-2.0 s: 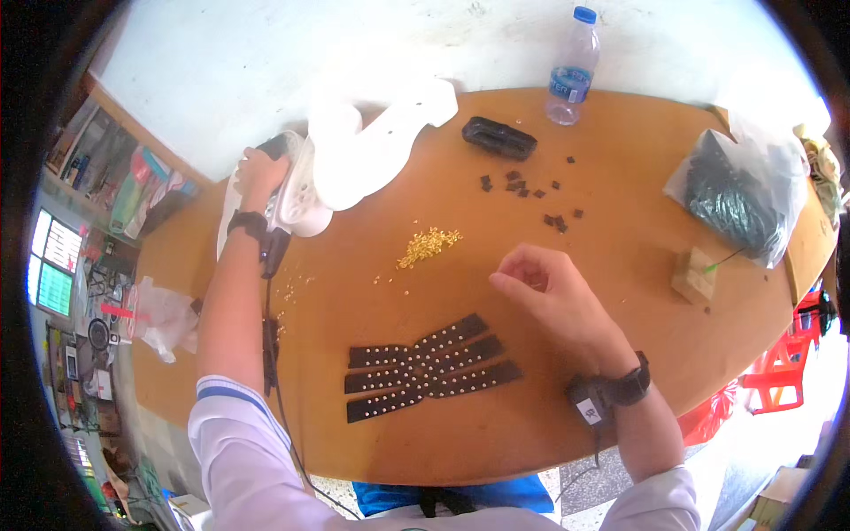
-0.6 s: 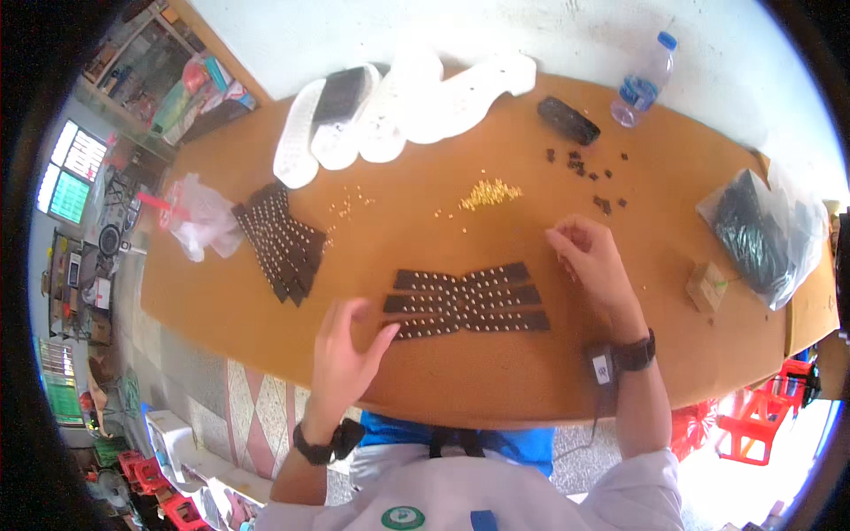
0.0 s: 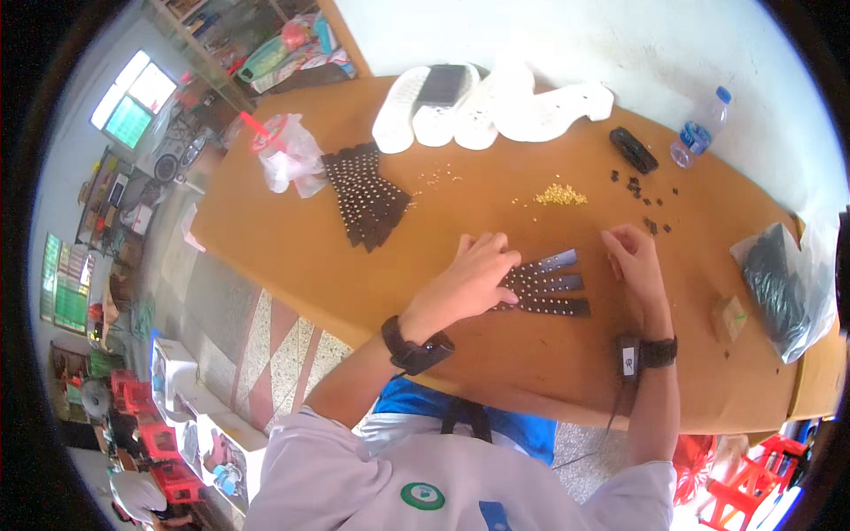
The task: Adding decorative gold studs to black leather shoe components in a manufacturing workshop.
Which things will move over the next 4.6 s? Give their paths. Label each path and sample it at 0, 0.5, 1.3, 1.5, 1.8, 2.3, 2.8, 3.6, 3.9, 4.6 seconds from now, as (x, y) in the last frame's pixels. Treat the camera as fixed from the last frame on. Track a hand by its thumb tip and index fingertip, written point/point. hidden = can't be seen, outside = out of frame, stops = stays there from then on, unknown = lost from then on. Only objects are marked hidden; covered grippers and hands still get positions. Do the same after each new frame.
black studded leather shoe upper: (513, 287) (354, 177) (379, 189) hidden hidden hidden hidden hidden hidden hidden
stack of black studded leather shoe uppers: (363, 194) (363, 194) (363, 194) (378, 193) (380, 192) (362, 193) (368, 191) (364, 233) (413, 255) hidden
left hand: (516, 296)/(514, 261) (346, 179)/(349, 171) (350, 177)/(346, 162) (370, 174)/(339, 175) (378, 169)/(362, 175) (355, 181)/(346, 180) (370, 172)/(368, 169) (335, 225)/(356, 225) (405, 278)/(399, 254) unknown
right hand: (606, 235)/(606, 244) (608, 232)/(609, 241) (611, 235)/(610, 246) (611, 235)/(611, 245) (610, 234)/(609, 242) (609, 236)/(608, 243) (614, 235)/(613, 244) (606, 249)/(607, 257) (594, 271)/(593, 273) (797, 436)/(774, 411)

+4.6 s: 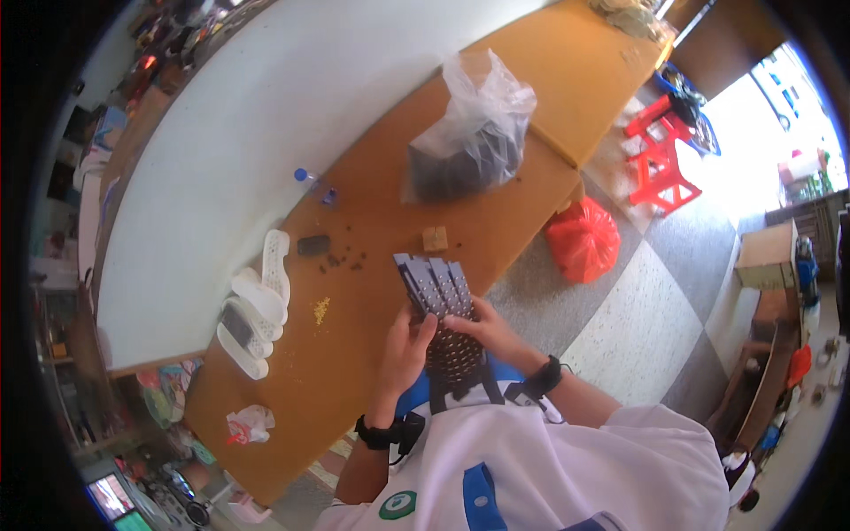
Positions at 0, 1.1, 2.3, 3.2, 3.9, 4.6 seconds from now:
stack of black studded leather shoe uppers: (448, 325) (590, 340) (743, 380) (779, 393) (776, 423) (776, 427)
left hand: (430, 314)/(427, 297) (630, 320)/(635, 321) (752, 293)/(753, 282) (771, 286)/(769, 284) (776, 320)/(774, 315) (783, 417)/(781, 421)
right hand: (446, 318)/(443, 303) (611, 350)/(595, 328) (756, 382)/(751, 380) (787, 395)/(782, 396) (782, 427)/(778, 426) (783, 423)/(779, 429)

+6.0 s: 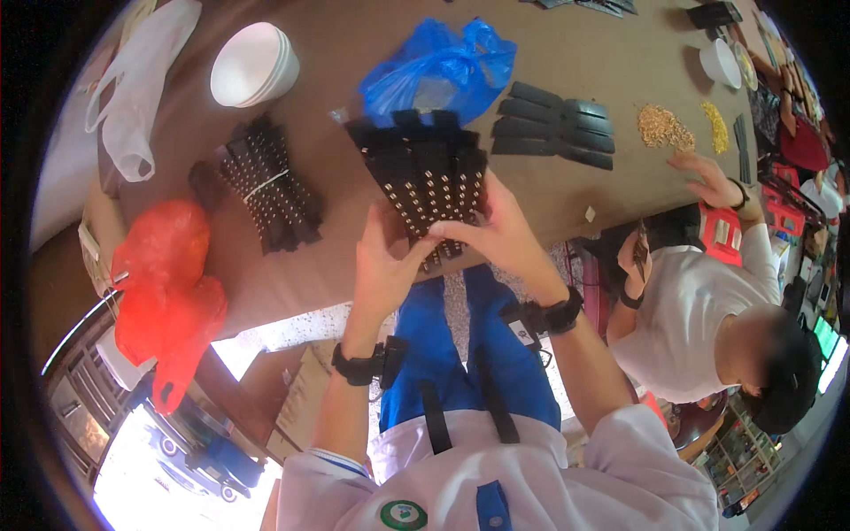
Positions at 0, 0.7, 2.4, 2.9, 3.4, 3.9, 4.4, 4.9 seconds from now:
stack of black studded leather shoe uppers: (428, 189) (393, 240) (380, 224) (393, 226) (385, 227) stops
black studded leather shoe upper: hidden hidden hidden hidden (394, 230) (378, 276) (432, 308) (489, 294)
left hand: (433, 238)/(405, 193) (402, 269)/(370, 229) (349, 266)/(338, 247) (361, 229)/(345, 187) (354, 241)/(343, 227) (352, 311)/(346, 305) (360, 269)/(349, 258) (371, 252)/(362, 249)
right hand: (440, 219)/(444, 175) (458, 209)/(431, 197) (409, 267)/(442, 236) (428, 265)/(461, 242) (422, 270)/(458, 235) (390, 299)/(397, 249) (432, 342)/(437, 325) (475, 314)/(494, 285)

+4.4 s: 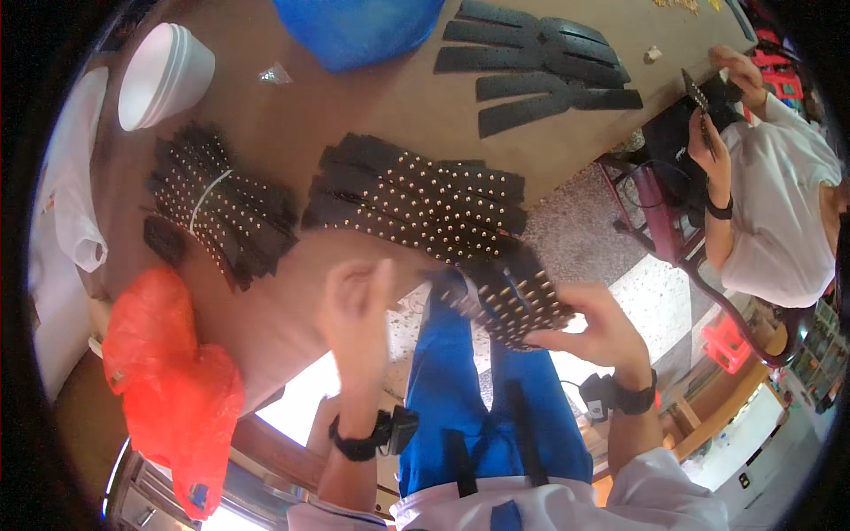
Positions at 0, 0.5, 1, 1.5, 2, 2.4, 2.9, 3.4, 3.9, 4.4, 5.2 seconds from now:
black studded leather shoe upper: (511, 295) (579, 250) (569, 241) (534, 250) (399, 206) (419, 103) (397, 118) stops
black studded leather shoe upper: hidden hidden (404, 224) (390, 232) (356, 225) (352, 203) (348, 217) (353, 208) (356, 210) (351, 209) (350, 216)
left hand: (397, 276)/(376, 268) (404, 248)/(390, 249) (418, 236)/(410, 237) (426, 259)/(399, 242) (380, 240)/(351, 212) (369, 225)/(343, 209) (364, 233)/(335, 227) (364, 234)/(347, 222) (367, 234)/(353, 222) (364, 234)/(352, 228) (358, 241)/(344, 235)
right hand: (533, 342)/(530, 316) (581, 281)/(591, 231) (571, 268)/(581, 220) (548, 283)/(549, 241) (412, 248)/(406, 191) (443, 131)/(461, 68) (640, 7)/(642, 13) (650, 7)/(652, 11) (648, 16)/(645, 21) (406, 215)/(403, 205) (446, 169)/(440, 153)

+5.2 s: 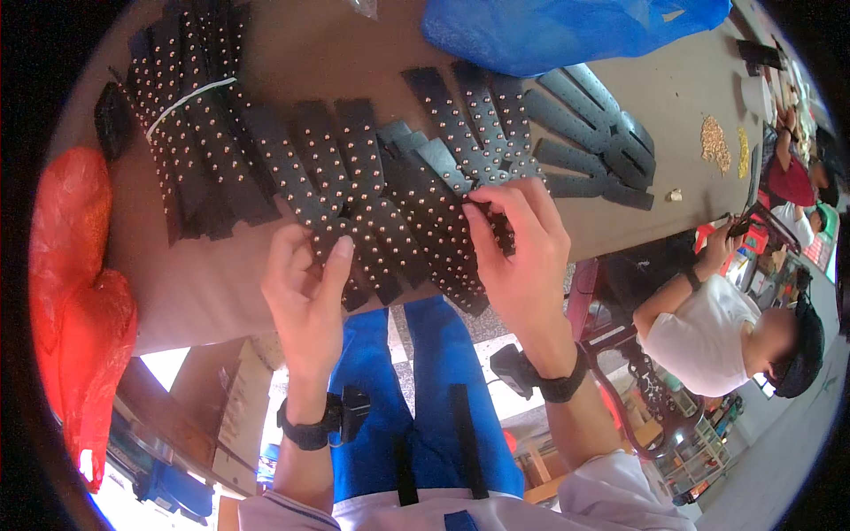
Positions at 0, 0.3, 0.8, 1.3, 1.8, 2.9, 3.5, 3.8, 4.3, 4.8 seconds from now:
black studded leather shoe upper: (344, 207) (343, 207) (343, 210) (345, 211) (348, 215) (348, 214) (346, 216) (340, 225) (326, 223) (327, 228)
left hand: (344, 242)/(325, 225) (345, 245)/(328, 228) (336, 245)/(325, 225) (339, 247)/(321, 231) (344, 249)/(324, 231) (332, 255)/(319, 237) (325, 263)/(314, 240) (314, 267)/(306, 242) (293, 289)/(274, 258) (296, 287)/(275, 258)
right hand: (473, 213)/(480, 197) (453, 236)/(459, 216) (462, 222)/(457, 206) (454, 226)/(452, 215) (444, 231)/(445, 210) (377, 97)/(373, 84) (362, 84)/(366, 74) (369, 80)/(376, 71) (351, 223)/(350, 213) (330, 286)/(325, 274)

